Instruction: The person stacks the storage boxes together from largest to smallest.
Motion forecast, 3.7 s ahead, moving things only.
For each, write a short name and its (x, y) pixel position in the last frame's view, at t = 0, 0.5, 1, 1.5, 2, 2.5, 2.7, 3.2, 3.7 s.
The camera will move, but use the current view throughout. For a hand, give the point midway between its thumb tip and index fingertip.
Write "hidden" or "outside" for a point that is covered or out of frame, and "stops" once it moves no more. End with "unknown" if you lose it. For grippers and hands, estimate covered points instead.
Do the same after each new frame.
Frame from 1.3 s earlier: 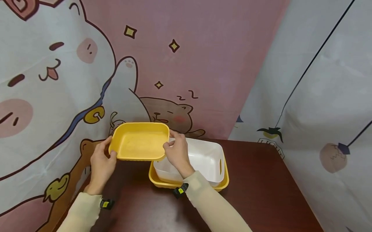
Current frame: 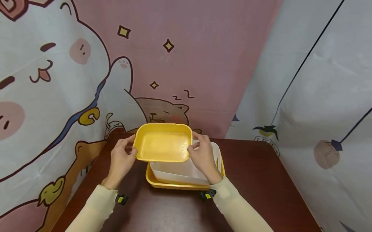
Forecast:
small yellow storage box: (163, 142) (172, 144) (179, 147) (182, 152) (185, 154) (185, 155) (184, 156) (183, 157) (185, 159)
left hand: (138, 143) (147, 142) (155, 144) (160, 147) (162, 149) (163, 149) (162, 149) (164, 149) (167, 150)
right hand: (195, 139) (204, 142) (211, 145) (214, 149) (216, 152) stops

